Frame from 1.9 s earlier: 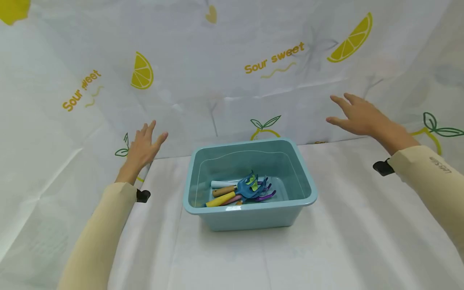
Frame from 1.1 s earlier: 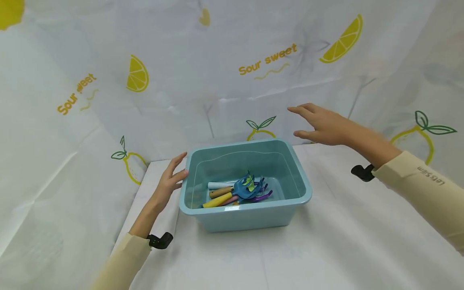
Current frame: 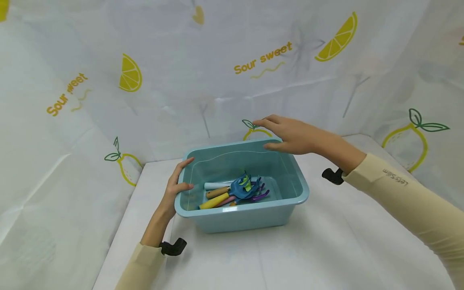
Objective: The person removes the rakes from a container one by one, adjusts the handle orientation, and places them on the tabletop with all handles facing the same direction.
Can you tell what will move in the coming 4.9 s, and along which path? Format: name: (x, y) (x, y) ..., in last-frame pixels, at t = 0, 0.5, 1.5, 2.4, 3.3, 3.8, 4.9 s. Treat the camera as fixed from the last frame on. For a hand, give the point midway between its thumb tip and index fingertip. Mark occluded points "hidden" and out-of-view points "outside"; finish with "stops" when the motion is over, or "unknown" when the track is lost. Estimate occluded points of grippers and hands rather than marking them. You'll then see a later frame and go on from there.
left hand: (196, 173) (196, 175) (194, 181) stops
right hand: (265, 136) (253, 140) (239, 146) (233, 152) (220, 167) (216, 170) (212, 177)

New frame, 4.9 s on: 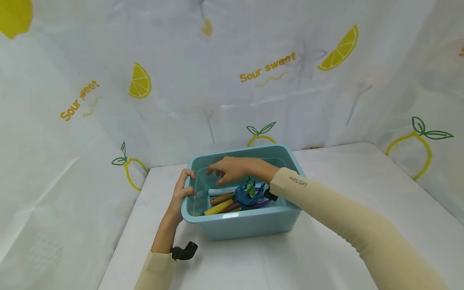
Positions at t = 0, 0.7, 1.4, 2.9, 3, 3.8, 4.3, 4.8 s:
green rake with wooden handle: (233, 195) (233, 195) (233, 195) (236, 197) (236, 197) (233, 192) (231, 185) (231, 178)
right hand: (217, 181) (221, 188) (221, 195) (224, 203) (225, 203) (221, 195) (220, 186) (218, 182)

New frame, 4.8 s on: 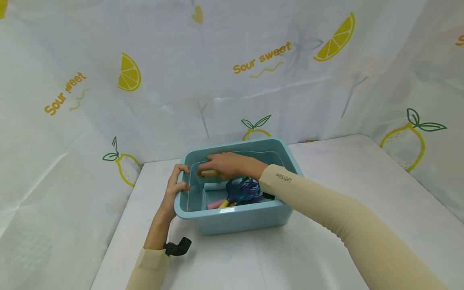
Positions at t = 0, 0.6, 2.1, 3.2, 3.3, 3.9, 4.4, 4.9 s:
green rake with wooden handle: (225, 173) (223, 170) (222, 167) (229, 149) (232, 148) (252, 141) (272, 134) (291, 133)
right hand: (212, 177) (212, 172) (211, 169) (216, 152) (217, 151) (237, 145) (256, 137) (277, 133)

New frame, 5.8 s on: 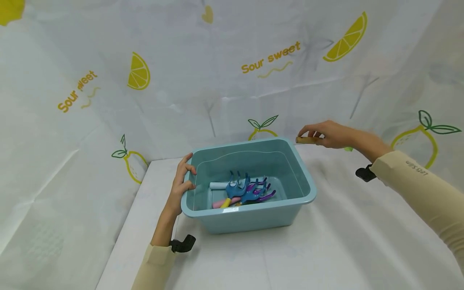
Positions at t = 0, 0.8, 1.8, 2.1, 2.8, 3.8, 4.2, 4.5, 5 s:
green rake with wooden handle: (325, 142) (319, 162) (317, 166) stops
right hand: (312, 141) (307, 165) (307, 171) (306, 171) (308, 153) (273, 135) (245, 146) (232, 155) (222, 168)

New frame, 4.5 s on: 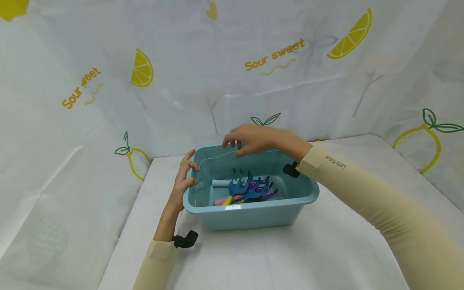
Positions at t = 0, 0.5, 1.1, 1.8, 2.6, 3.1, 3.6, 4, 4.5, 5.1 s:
blue rake with yellow handle: (232, 195) (232, 195) (232, 195) (232, 195) (233, 197) (235, 196) (234, 187) (235, 181) (236, 173) (238, 163)
right hand: (235, 153) (225, 166) (224, 182) (224, 206) (225, 212) (224, 207) (223, 194) (224, 187) (225, 178) (226, 166)

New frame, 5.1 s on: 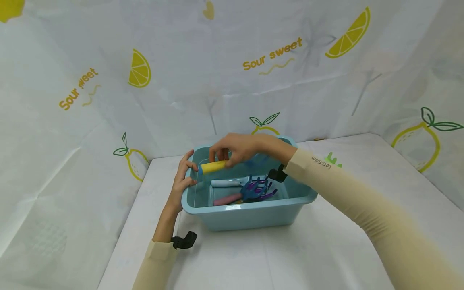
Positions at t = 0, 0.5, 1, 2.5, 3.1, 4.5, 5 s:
blue rake with yellow handle: (236, 163) (245, 151) (268, 142) (335, 136) (336, 155) (323, 185) (323, 186)
right hand: (224, 166) (234, 154) (257, 144) (323, 137) (323, 156) (307, 182) (305, 182)

